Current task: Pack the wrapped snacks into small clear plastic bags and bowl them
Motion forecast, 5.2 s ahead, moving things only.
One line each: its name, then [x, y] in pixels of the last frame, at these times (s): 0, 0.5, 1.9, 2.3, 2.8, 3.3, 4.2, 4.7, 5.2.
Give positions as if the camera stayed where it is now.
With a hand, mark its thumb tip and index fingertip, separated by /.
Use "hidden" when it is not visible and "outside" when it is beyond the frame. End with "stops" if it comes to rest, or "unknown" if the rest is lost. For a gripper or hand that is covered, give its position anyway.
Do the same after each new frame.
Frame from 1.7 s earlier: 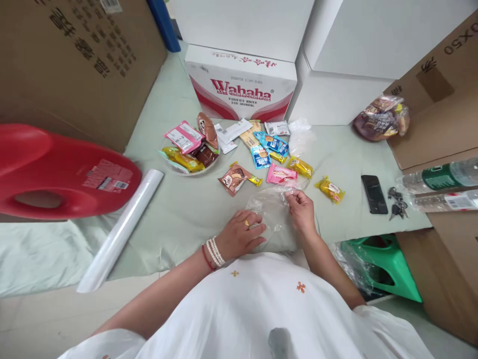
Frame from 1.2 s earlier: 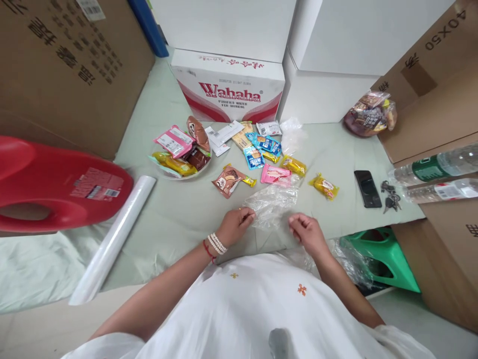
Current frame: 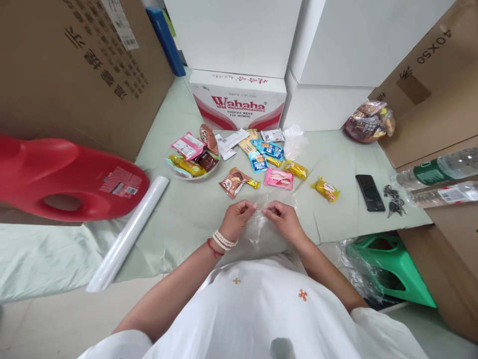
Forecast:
clear plastic bag: [259, 219] [280, 215] [274, 215] [274, 215] [274, 215] [274, 215] [268, 205] stops
green-edged cracker packets: [249, 141] [249, 141] [249, 139] [246, 134] [268, 169] [270, 208] stops
left hand: [257, 205]/[252, 210] [222, 212]/[219, 209] [258, 211]/[258, 197] [257, 210]/[259, 196] [255, 213]/[253, 195] [236, 238]/[251, 222] [235, 196]/[233, 187] [261, 213]/[273, 205] [245, 201]/[240, 196]
right hand: [264, 210]/[267, 214] [311, 214]/[311, 210] [250, 151]/[256, 144] [246, 144]/[253, 134] [271, 181]/[267, 169] [284, 244]/[274, 219] [282, 182]/[280, 169] [275, 196]/[271, 198] [275, 219]/[265, 216]

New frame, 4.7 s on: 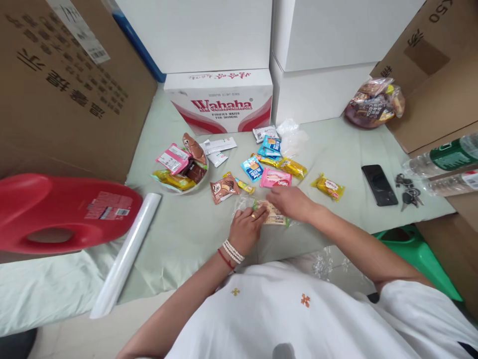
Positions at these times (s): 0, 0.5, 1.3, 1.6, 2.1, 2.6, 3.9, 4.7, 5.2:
clear plastic bag: [265, 211] [267, 212] [278, 214] [262, 209] [263, 210] [266, 206] [320, 132] stops
clear plastic bag: [294, 143] [294, 143] [294, 143] [294, 143] [294, 143] [294, 143] [294, 143] [274, 188] [258, 221]
green-edged cracker packets: [270, 213] [268, 212] [273, 214] [262, 209] [262, 210] [266, 206] [320, 132] stops
left hand: [259, 221]/[271, 211] [241, 210]/[236, 204] [272, 232]/[281, 216] [266, 234]/[277, 215] [263, 212]/[264, 210] [253, 225]/[253, 207] [242, 227]/[237, 215] [247, 207]/[256, 210] [241, 219]/[236, 221]
right hand: [271, 202]/[268, 203] [274, 226]/[264, 223] [299, 212]/[301, 210] [270, 210]/[270, 214] [271, 208]/[269, 211] [266, 222]/[263, 207] [329, 120]/[330, 126] [274, 186]/[274, 184] [275, 199]/[275, 202]

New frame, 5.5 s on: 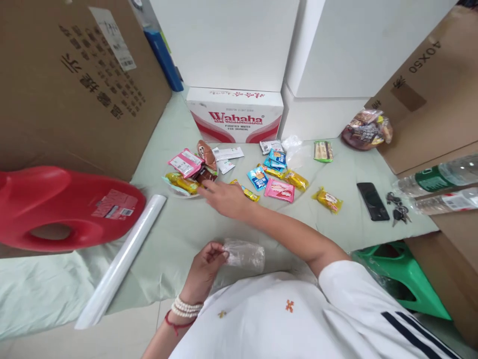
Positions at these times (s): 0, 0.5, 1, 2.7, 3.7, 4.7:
clear plastic bag: [323, 151] [323, 151] [323, 151] [334, 135] [333, 155] [334, 159]
clear plastic bag: [244, 256] [239, 251] [250, 248] [250, 238] [244, 230] [265, 229]
green-edged cracker packets: [323, 151] [323, 151] [323, 151] [334, 135] [333, 155] [334, 159]
clear plastic bowl: [191, 182] [233, 167] [254, 163] [337, 157] stops
pink wafer packet: [186, 163] [224, 159] [228, 156] stops
yellow cake packet: [183, 183] [227, 175] [251, 165] stops
left hand: [230, 250]/[224, 251] [224, 248]/[219, 249] [236, 241]/[232, 239] [238, 228]/[235, 231] [233, 227]/[229, 225] [237, 238]/[240, 241]
right hand: [215, 198]/[203, 195] [253, 169]/[253, 171] [286, 164]/[286, 163] [338, 126]/[340, 128] [329, 164]/[329, 161] [290, 201]/[292, 204]

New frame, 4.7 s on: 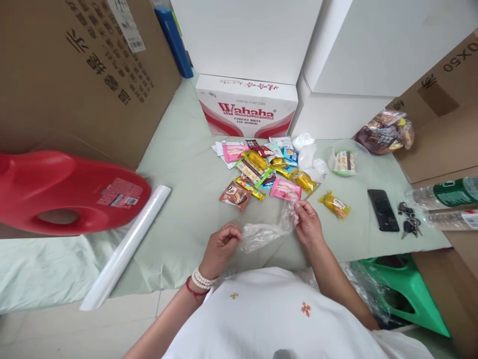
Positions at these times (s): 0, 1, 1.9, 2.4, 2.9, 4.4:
clear plastic bag: [267, 231] [271, 221] [275, 218] [280, 219] [272, 226] [280, 226]
left hand: [239, 238]/[241, 242] [260, 208]/[257, 223] [279, 240]/[279, 239] [282, 241]/[282, 241] [242, 216]/[239, 220] [273, 211]/[270, 217]
right hand: [296, 204]/[297, 207] [280, 215]/[281, 219] [291, 214]/[291, 219] [294, 216]/[295, 221] [305, 229]/[305, 234] [296, 224]/[296, 228]

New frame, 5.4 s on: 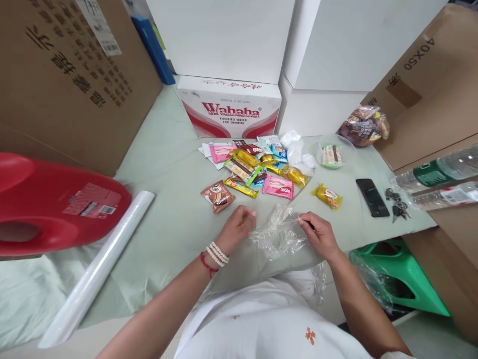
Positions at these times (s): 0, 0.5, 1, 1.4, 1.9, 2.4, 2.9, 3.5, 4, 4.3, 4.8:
clear plastic bag: [279, 232] [282, 235] [282, 235] [275, 225] [282, 230] [279, 217] [273, 231] [271, 236] [265, 234] [272, 230] [260, 224]
left hand: [256, 211]/[253, 217] [256, 216]/[255, 224] [267, 224]/[264, 230] [249, 211]/[249, 218] [273, 205]/[265, 219] [244, 205]/[242, 216] [229, 216]/[234, 219] [242, 224]/[235, 230] [218, 227]/[215, 223] [242, 224]/[245, 224] [239, 210]/[238, 221]
right hand: [300, 221]/[296, 224] [306, 221]/[303, 223] [310, 221]/[306, 222] [309, 221]/[307, 222] [305, 223]/[303, 225] [311, 221]/[310, 225] [285, 207]/[285, 210] [296, 191]/[295, 197] [294, 193]/[292, 197] [295, 192]/[293, 195] [274, 240]/[267, 230]

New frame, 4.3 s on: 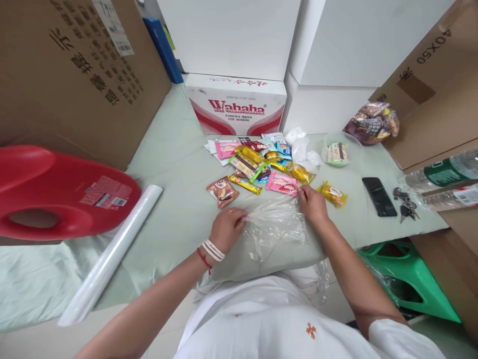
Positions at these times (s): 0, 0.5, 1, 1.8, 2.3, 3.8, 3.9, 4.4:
clear plastic bag: [273, 223] [262, 215] [245, 230] [273, 228] [260, 233] stops
pink wafer packet: [282, 183] [282, 183] [282, 183] [282, 183] [278, 182] [259, 208] [259, 220] [259, 224]
pink wafer packet: [227, 149] [227, 149] [227, 149] [227, 149] [227, 149] [259, 205] [259, 217] [258, 220]
left hand: [245, 219]/[248, 219] [242, 205]/[241, 216] [195, 244]/[186, 246] [257, 230]/[255, 209] [252, 234]/[253, 215] [254, 230]/[251, 208] [250, 231]/[247, 206] [231, 253]/[240, 231]
right hand: [298, 188]/[296, 192] [276, 234]/[269, 225] [290, 235]/[281, 242] [295, 230]/[294, 221] [281, 190]/[283, 173] [265, 221]/[262, 200] [266, 232]/[262, 209] [267, 244]/[262, 212]

